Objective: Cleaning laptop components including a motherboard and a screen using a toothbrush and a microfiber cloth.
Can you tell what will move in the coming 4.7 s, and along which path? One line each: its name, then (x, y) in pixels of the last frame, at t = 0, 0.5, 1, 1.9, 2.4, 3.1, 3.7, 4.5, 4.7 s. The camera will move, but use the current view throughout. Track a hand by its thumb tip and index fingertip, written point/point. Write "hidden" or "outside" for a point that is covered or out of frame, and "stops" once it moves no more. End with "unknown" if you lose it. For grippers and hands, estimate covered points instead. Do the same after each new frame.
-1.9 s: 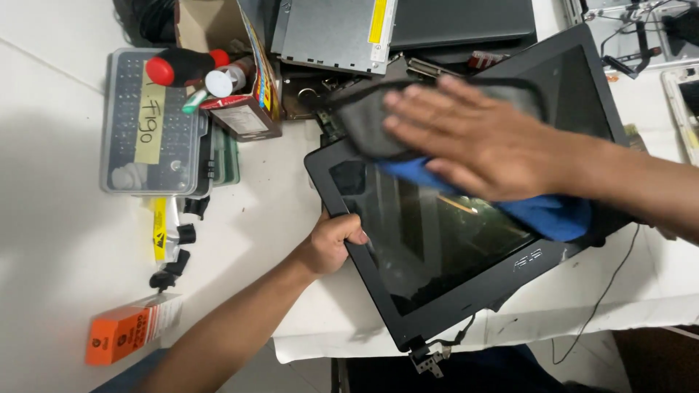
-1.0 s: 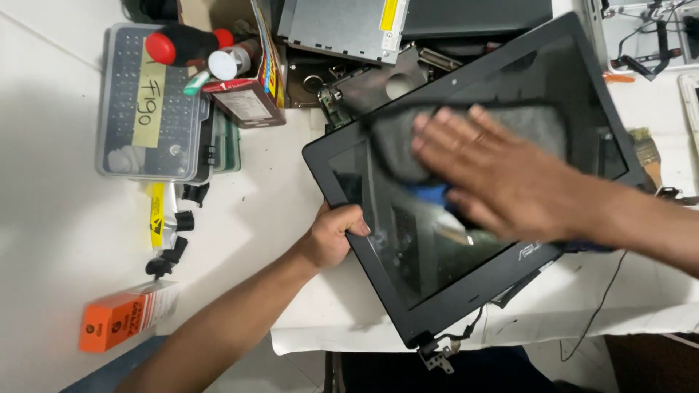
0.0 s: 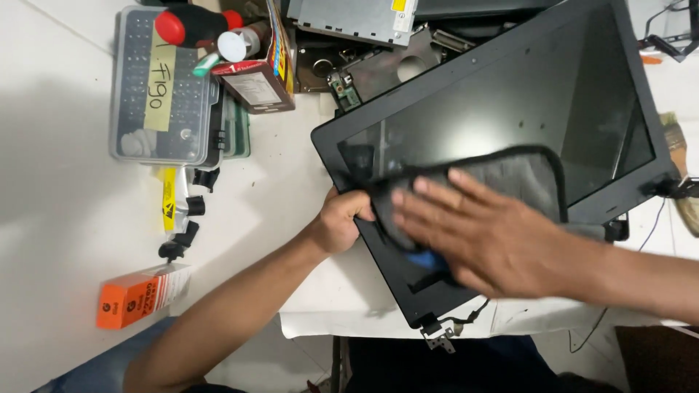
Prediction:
black ASUS laptop screen: (494, 159) (499, 156) (496, 146) (491, 143) (482, 148) (475, 146) (485, 142) stops
gray and blue microfiber cloth: (481, 213) (490, 223) (601, 184) (617, 189) (623, 214) (603, 244) (574, 230) (585, 167) (594, 154)
left hand: (367, 203)/(365, 222) (367, 194)/(365, 213) (369, 190)/(360, 216) (364, 203)/(354, 224) (360, 195)/(360, 215) (352, 193)/(354, 214) (361, 201)/(354, 217) (361, 204)/(353, 221) (369, 208)/(355, 222)
right hand: (447, 271)/(397, 222) (479, 251)/(431, 201) (595, 212)/(574, 156) (609, 194)/(574, 164) (616, 219)/(587, 196) (550, 275)/(538, 230) (533, 242)/(527, 192) (507, 178)/(532, 91) (564, 110)/(607, 42)

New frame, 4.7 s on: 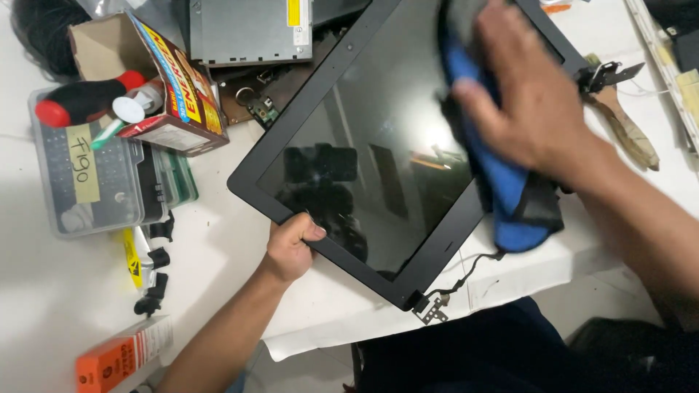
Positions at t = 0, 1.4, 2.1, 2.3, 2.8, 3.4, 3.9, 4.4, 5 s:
gray and blue microfiber cloth: (502, 126) (467, 189) (490, 134) (486, 150) (488, 137) (473, 157) (505, 222) (455, 238) (457, 134)
right hand: (463, 90)/(481, 16) (420, 216)/(399, 142) (459, 105)/(437, 44) (454, 131)/(425, 86) (461, 106)/(436, 63) (441, 141)/(401, 102) (436, 207)/(456, 222) (423, 260)/(379, 228) (411, 120)/(370, 66)

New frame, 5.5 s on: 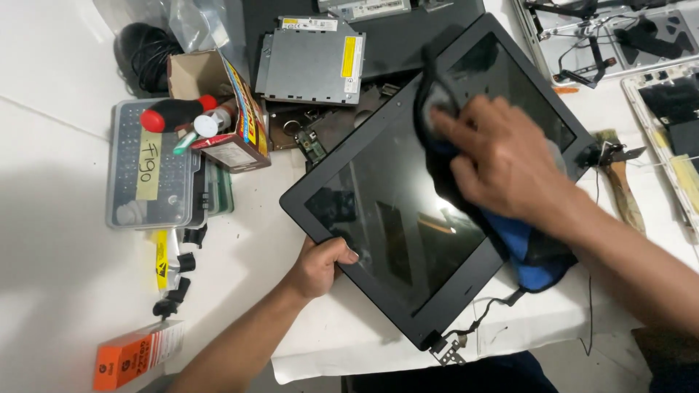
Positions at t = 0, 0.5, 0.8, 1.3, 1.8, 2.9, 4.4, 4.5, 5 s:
black ASUS laptop screen: (439, 180) (441, 179) (440, 172) (438, 174) (439, 174) (439, 174) (434, 168) stops
gray and blue microfiber cloth: (497, 180) (501, 176) (501, 166) (493, 170) stops
left hand: (354, 249)/(343, 266) (354, 251)/(345, 264) (348, 243)/(338, 256) (347, 240)/(332, 259) (347, 241)/(339, 259) (348, 246)/(337, 264) (350, 253)/(322, 270) stops
right hand: (462, 150)/(441, 119) (465, 147)/(454, 113) (472, 124)/(456, 82) (464, 132)/(449, 100) (467, 134)/(451, 104) (469, 132)/(448, 95) stops

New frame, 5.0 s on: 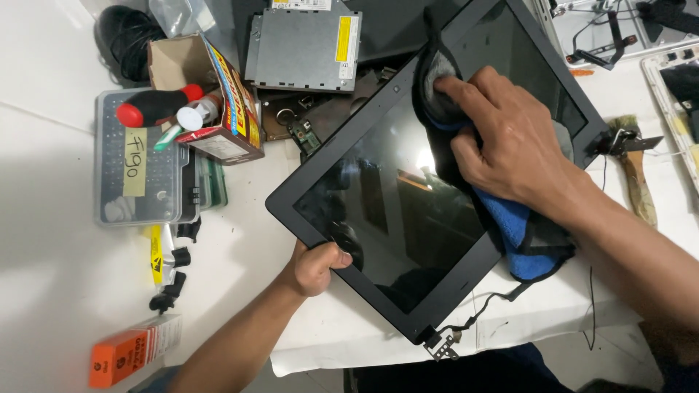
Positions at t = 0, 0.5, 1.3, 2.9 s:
black ASUS laptop screen: (435, 159) (436, 161) (435, 162) (440, 178)
gray and blue microfiber cloth: (494, 162) (493, 166) (490, 165) (502, 146)
right hand: (469, 128)/(445, 84) (462, 131)/(445, 97) (462, 132)/(438, 94) (459, 94)/(451, 46)

